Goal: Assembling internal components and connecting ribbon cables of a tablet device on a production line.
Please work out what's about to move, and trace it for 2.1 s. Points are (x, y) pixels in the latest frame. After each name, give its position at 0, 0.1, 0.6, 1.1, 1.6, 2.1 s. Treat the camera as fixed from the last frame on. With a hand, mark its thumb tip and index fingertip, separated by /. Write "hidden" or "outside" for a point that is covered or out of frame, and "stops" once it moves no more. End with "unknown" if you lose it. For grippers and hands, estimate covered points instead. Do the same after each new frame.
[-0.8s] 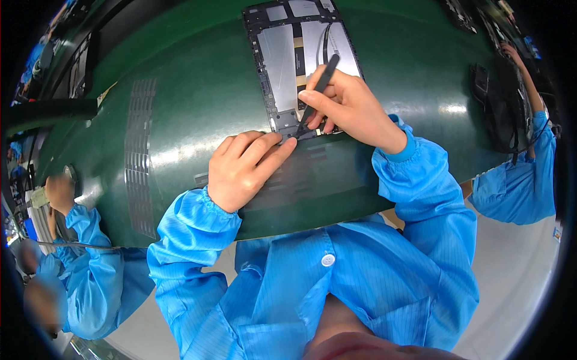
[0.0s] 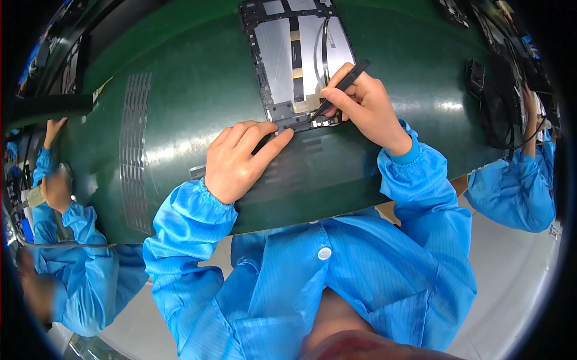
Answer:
left hand: (265, 154)/(286, 133) (266, 153)/(290, 131) (267, 151)/(288, 128) (271, 151)/(291, 131) (283, 147)/(303, 132) (284, 148)/(304, 131)

